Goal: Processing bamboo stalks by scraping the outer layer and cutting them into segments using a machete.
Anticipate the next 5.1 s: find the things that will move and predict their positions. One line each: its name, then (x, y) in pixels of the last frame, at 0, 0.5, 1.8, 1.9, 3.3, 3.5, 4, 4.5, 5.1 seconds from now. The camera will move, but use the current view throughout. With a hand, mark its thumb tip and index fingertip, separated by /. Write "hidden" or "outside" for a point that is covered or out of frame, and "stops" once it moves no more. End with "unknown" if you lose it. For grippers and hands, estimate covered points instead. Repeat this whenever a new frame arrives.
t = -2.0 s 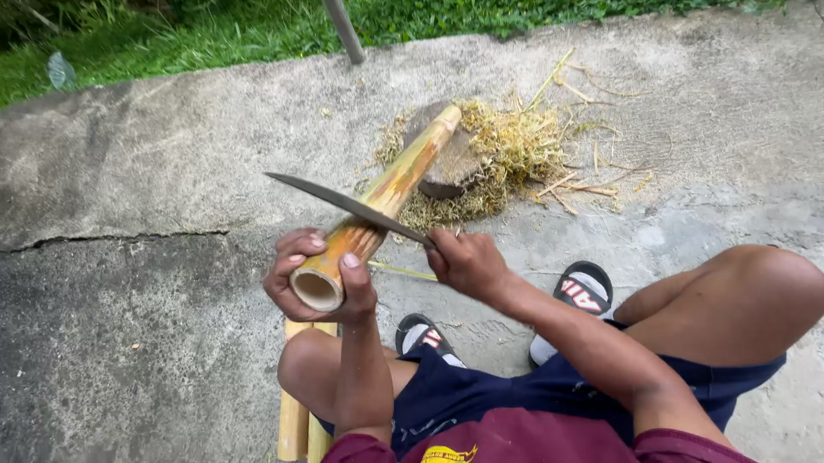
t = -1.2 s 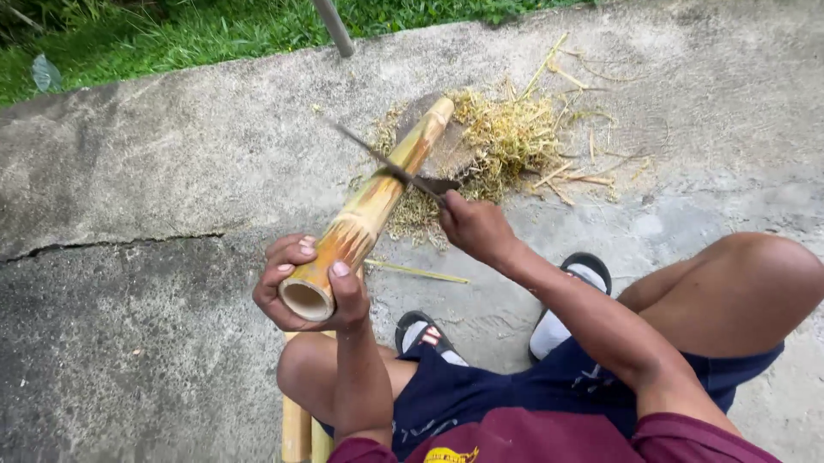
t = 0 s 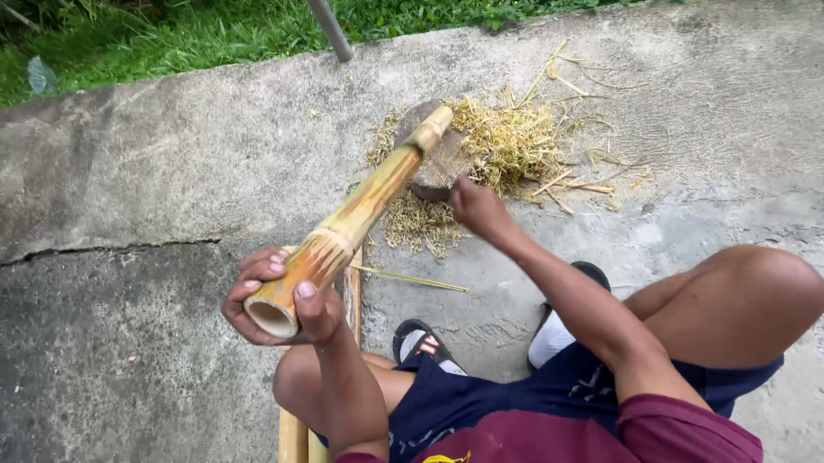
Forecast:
bamboo stalk segment: (358, 215) (363, 214) (351, 212) (353, 215) (341, 225) (336, 233) (343, 226) (338, 238) (334, 235)
machete: (417, 153) (387, 169) (401, 170) (383, 192) (402, 173) (360, 207) (457, 148) (424, 162) (405, 175)
left hand: (296, 285)/(251, 285) (320, 286)/(271, 282) (304, 281)/(256, 276) (301, 284)/(253, 280) (276, 290)/(234, 287) (256, 309)/(205, 305) (272, 298)/(225, 293) (258, 326)/(205, 315) (244, 319)/(194, 311)
right hand: (454, 196)/(461, 205) (437, 214)/(446, 215) (440, 203)/(445, 211) (436, 219)/(439, 227) (442, 193)/(452, 195) (431, 231)/(437, 225) (482, 194)/(489, 199) (463, 204)/(468, 210) (448, 214)/(451, 218)

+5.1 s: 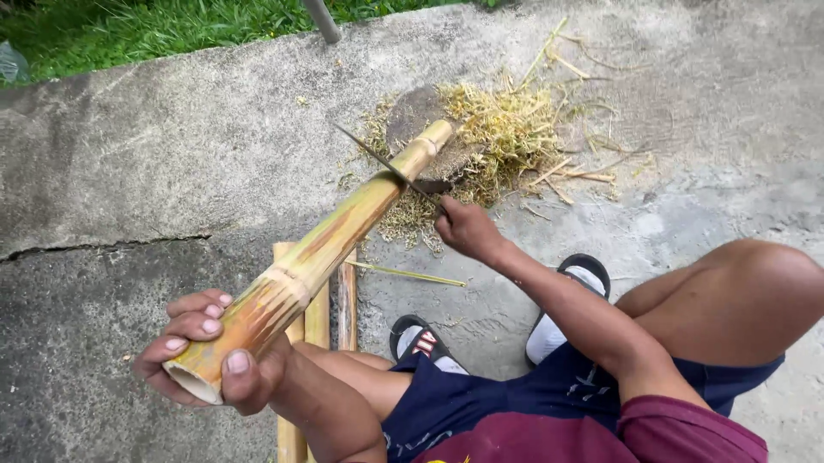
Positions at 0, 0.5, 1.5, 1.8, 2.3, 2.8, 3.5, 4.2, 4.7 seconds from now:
bamboo stalk segment: (319, 253) (318, 253) (321, 256) (317, 255) (337, 234) (346, 229) (342, 229) (344, 235) (339, 227)
machete: (397, 174) (382, 198) (381, 199) (371, 203) (335, 237) (354, 220) (386, 171) (421, 155) (353, 203)
left hand: (225, 351)/(170, 345) (228, 350)/(172, 346) (238, 361)/(181, 349) (226, 353)/(171, 344) (276, 309)/(222, 310) (277, 301)/(230, 304) (269, 302)/(217, 304) (274, 316)/(228, 317) (266, 309)/(217, 306)
right hand: (442, 214)/(445, 218) (433, 233)/(436, 235) (437, 232)/(438, 237) (430, 234)/(435, 235) (417, 265)/(416, 257) (418, 256)/(418, 250) (433, 225)/(435, 228) (454, 205)/(451, 211) (429, 233)/(430, 230)

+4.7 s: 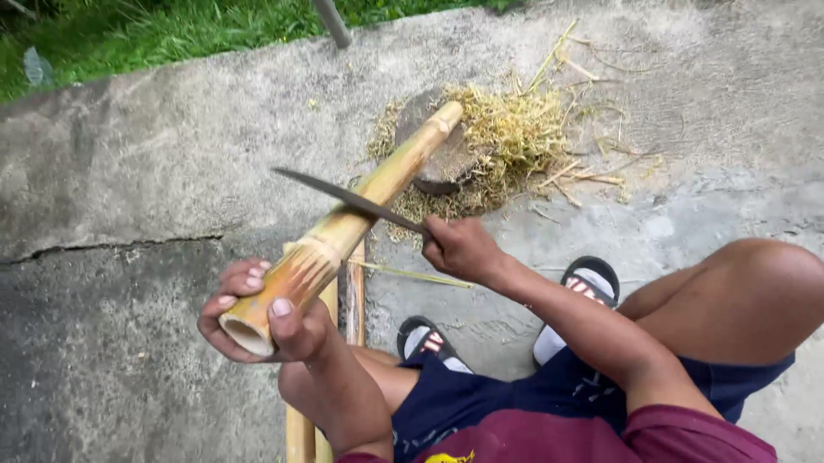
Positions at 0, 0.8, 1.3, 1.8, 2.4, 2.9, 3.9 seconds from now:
machete: (360, 205) (369, 202) (399, 168) (342, 229) (356, 206) (411, 158) (352, 207)
left hand: (273, 303)/(227, 300) (273, 299)/(222, 302) (278, 291)/(231, 296) (275, 293)/(226, 295) (255, 300)/(211, 300) (253, 299)/(207, 303) (290, 272)/(240, 274)
right hand: (435, 235)/(435, 232) (422, 243)/(427, 244) (441, 228)/(443, 226) (419, 263)/(416, 260) (427, 217)/(428, 219) (445, 206)/(441, 210) (416, 263)/(413, 244)

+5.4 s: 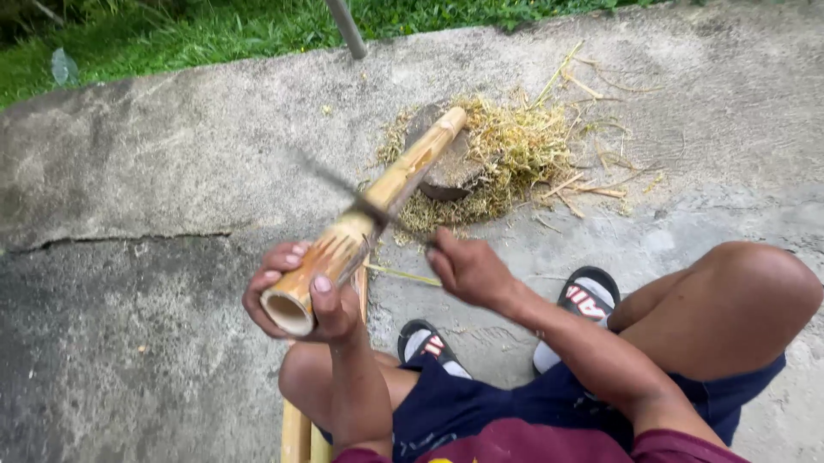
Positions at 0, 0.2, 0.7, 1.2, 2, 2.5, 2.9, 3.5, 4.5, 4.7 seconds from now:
bamboo stalk segment: (369, 213) (364, 218) (367, 215) (373, 216) (359, 218) (358, 220) (354, 218) (356, 220) (355, 212) (347, 219)
machete: (373, 210) (408, 165) (345, 232) (420, 171) (392, 188) (413, 174) (425, 163) (379, 193) (366, 197) (405, 166)
left hand: (313, 281)/(269, 275) (310, 282)/(269, 279) (314, 270)/(272, 271) (325, 275)/(284, 275) (298, 285)/(253, 280) (297, 289)/(252, 284) (286, 285)/(244, 278) (292, 290)/(249, 282) (285, 281)/(234, 277) (276, 285)/(227, 281)
right hand: (430, 253)/(432, 244) (448, 215)/(453, 219) (422, 277)/(426, 265) (447, 229)/(454, 233) (442, 222)/(442, 232) (446, 219)/(442, 224) (453, 207)/(453, 217) (436, 226)/(440, 229) (426, 230)/(430, 231) (440, 208)/(443, 214)

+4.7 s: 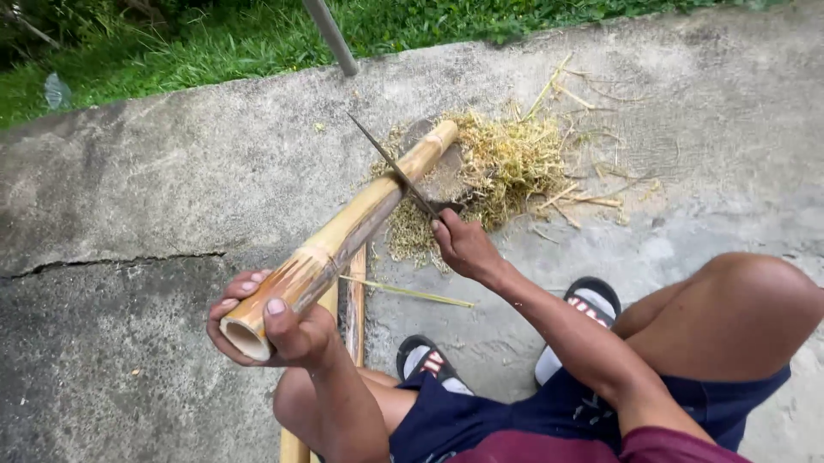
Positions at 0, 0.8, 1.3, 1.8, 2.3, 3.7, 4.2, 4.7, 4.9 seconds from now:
bamboo stalk segment: (342, 235) (352, 231) (346, 231) (344, 230) (337, 222) (336, 232) (336, 255) stops
machete: (400, 175) (379, 201) (411, 165) (379, 199) (377, 183) (359, 214) (352, 243) (392, 196) (368, 222)
left hand: (271, 307)/(221, 304) (282, 303)/(239, 303) (269, 299)/(227, 300) (267, 293)/(224, 296) (256, 286)/(219, 294) (277, 292)/(227, 286) (273, 321)/(211, 317) (257, 324)/(204, 313) (270, 330)/(216, 321)
right hand: (438, 217)/(440, 222) (425, 238)/(429, 238) (441, 213)/(441, 218) (421, 247)/(423, 244) (425, 236)/(433, 240) (413, 267)/(415, 254) (422, 259)/(426, 258) (435, 238)/(440, 244) (418, 266)/(421, 264)

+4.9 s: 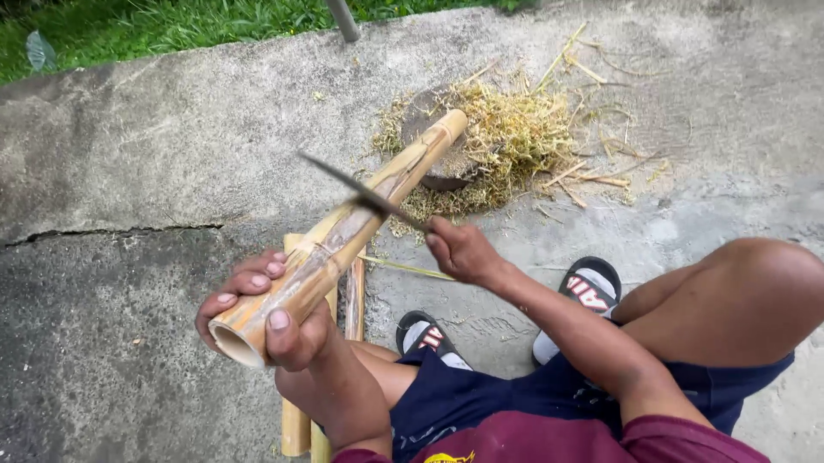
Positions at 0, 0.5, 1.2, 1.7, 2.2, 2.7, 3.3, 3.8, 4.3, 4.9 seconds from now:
machete: (373, 199) (372, 193) (389, 175) (415, 163) (387, 185) (406, 168) (433, 153) (356, 227) (439, 152) (418, 173)
left hand: (273, 310)/(217, 301) (266, 313)/(205, 303) (269, 304)/(212, 293) (264, 304)/(206, 293) (262, 304)/(205, 295) (258, 302)/(202, 297) (258, 314)/(211, 304) (248, 323)/(192, 307) (253, 325)/(203, 309) (261, 323)/(214, 307)
right hand: (424, 245)/(427, 243) (431, 227)/(439, 233) (433, 233)/(441, 240) (451, 204)/(451, 215) (437, 221)/(440, 226) (438, 213)/(439, 227) (454, 194)/(455, 207) (427, 243)/(432, 252) (462, 194)/(463, 209) (453, 220)/(458, 229)

